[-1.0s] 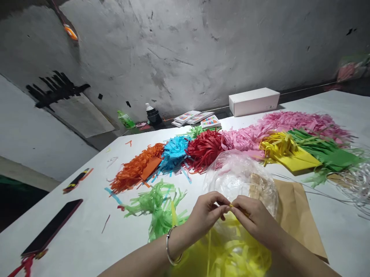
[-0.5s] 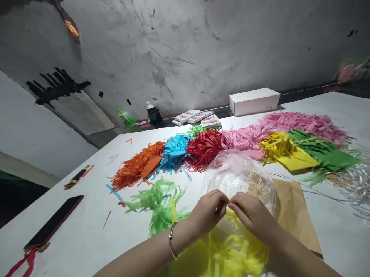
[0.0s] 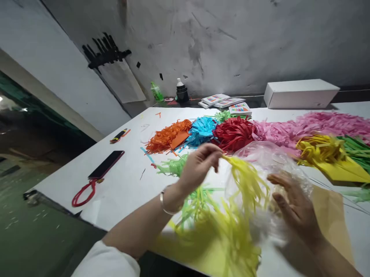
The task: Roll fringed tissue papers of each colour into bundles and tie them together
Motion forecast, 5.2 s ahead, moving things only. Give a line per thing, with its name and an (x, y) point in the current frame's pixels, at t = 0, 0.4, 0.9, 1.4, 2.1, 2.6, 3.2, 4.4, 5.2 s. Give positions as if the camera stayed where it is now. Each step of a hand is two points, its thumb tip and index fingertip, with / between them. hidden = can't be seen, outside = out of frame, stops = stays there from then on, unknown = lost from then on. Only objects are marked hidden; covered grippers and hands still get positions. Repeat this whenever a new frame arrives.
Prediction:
yellow tissue paper tassel: (247, 182) (175, 167) stops
yellow fringed tissue paper sheet: (205, 245) (204, 243) (223, 234) (219, 241) (216, 231) (216, 232) (222, 230) (218, 235) (225, 240)
left hand: (223, 157)/(221, 158) (179, 194)/(179, 184) (206, 253)/(213, 248) (199, 246)/(210, 251) (197, 235)/(202, 240) (196, 227)/(200, 234) (207, 233)/(210, 237) (198, 229)/(195, 238) (199, 235)/(196, 244)
right hand: (272, 193)/(270, 179) (225, 266)/(214, 262) (246, 263)/(237, 243) (234, 262)/(221, 252) (226, 227)/(227, 207) (230, 235)/(226, 216) (234, 234)/(232, 220) (233, 235)/(228, 233) (263, 225)/(258, 216)

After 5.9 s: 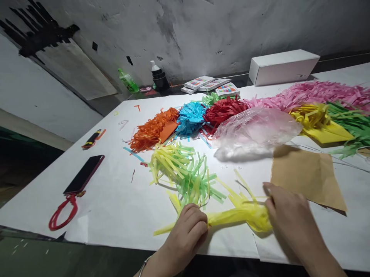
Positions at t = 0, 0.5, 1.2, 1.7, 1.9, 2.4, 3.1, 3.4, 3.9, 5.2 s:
yellow fringed tissue paper sheet: (231, 216) (229, 211) (225, 214) (229, 216) (228, 220) (232, 229) (228, 220) (226, 215) (224, 215) (223, 216)
left hand: (204, 224)/(207, 237) (209, 220)/(208, 232) (214, 212)/(209, 218) (215, 219)/(224, 223) (216, 228)/(221, 226) (220, 240)/(225, 231) (214, 227)/(219, 229) (209, 215)/(212, 223) (211, 212)/(212, 221) (214, 218)/(217, 224)
right hand: (273, 197)/(264, 187) (252, 209)/(239, 195) (247, 219)/(232, 212) (243, 221)/(236, 219) (245, 228)/(236, 222) (262, 248)/(242, 241) (250, 229)/(235, 227) (245, 212)/(239, 216) (234, 209)/(236, 199) (236, 219)/(231, 223)

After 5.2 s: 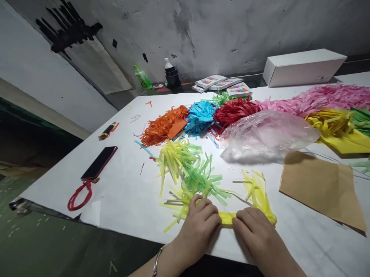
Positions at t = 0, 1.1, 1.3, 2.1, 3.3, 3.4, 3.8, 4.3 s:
yellow fringed tissue paper sheet: (227, 219) (226, 220) (229, 220) (230, 220) (269, 196) (272, 188) (304, 171) (282, 190)
clear plastic bag: (268, 136) (268, 136) (268, 136) (268, 136) (268, 136) (268, 136) (275, 139) (282, 150)
left hand: (218, 219)/(220, 225) (223, 218)/(221, 222) (221, 220)/(218, 225) (221, 221)/(223, 226) (281, 175)/(265, 179) (275, 153)/(264, 159) (274, 161)/(276, 151) (257, 155)/(267, 157)
right hand: (241, 223)/(235, 227) (234, 221)/(233, 231) (244, 219)/(239, 228) (243, 220)/(238, 228) (271, 178)/(260, 172) (272, 169)/(267, 178) (310, 129)/(291, 142) (274, 160)/(272, 173)

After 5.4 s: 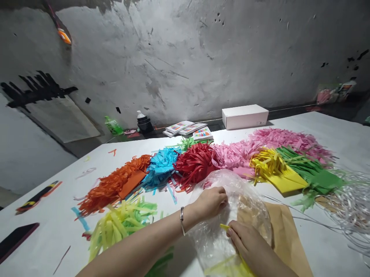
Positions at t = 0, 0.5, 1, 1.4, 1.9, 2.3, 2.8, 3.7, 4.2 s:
yellow fringed tissue paper sheet: (236, 264) (240, 268) (246, 271) outside outside outside outside outside outside
left hand: (224, 203)/(226, 206) (225, 205)/(227, 203) (223, 209)/(221, 210) (205, 240)/(204, 243) (180, 264)/(183, 276) (173, 264)/(178, 276) (182, 274)/outside (184, 273)/outside (183, 275)/outside
right hand: (228, 228)/(234, 242) (229, 227)/(235, 242) (232, 220)/(235, 238) (235, 225)/(239, 242) outside outside outside outside outside

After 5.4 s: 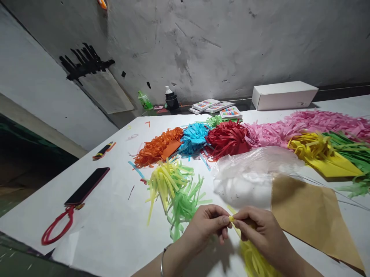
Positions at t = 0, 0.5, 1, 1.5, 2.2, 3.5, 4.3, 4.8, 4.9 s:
yellow fringed tissue paper sheet: (251, 254) (252, 253) (251, 253) (251, 253) (249, 259) (249, 263) (248, 260) stops
right hand: (235, 220)/(233, 228) (233, 219)/(231, 226) (236, 218)/(235, 228) (235, 219)/(233, 222) (239, 226)/(229, 217) (235, 225)/(229, 229) (237, 219)/(234, 229) stops

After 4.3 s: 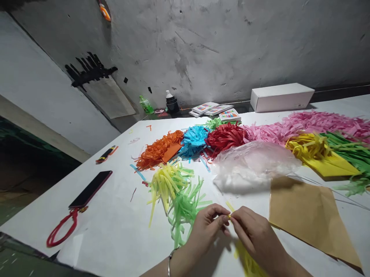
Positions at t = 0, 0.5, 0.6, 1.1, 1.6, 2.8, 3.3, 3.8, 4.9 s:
yellow fringed tissue paper sheet: (246, 258) (245, 257) (245, 257) (248, 259) (249, 260) (245, 255) (232, 243) (185, 208) hidden
clear plastic bag: (254, 166) (254, 166) (254, 166) (254, 166) (254, 166) (254, 166) (254, 166) (254, 166) (242, 172)
left hand: (231, 216)/(230, 217) (231, 217)/(230, 219) (232, 218)/(230, 219) (231, 215)/(227, 219) (227, 218)/(225, 221) (228, 216)/(225, 221) (224, 221)/(225, 223) (160, 178)/(165, 174) (263, 182)/(267, 180)
right hand: (235, 218)/(233, 228) (234, 219)/(233, 230) (233, 218)/(233, 229) (236, 217)/(235, 226) (233, 219)/(231, 225) (232, 220)/(233, 227) (227, 226)/(234, 238) (238, 215)/(233, 202) (262, 175)/(257, 177)

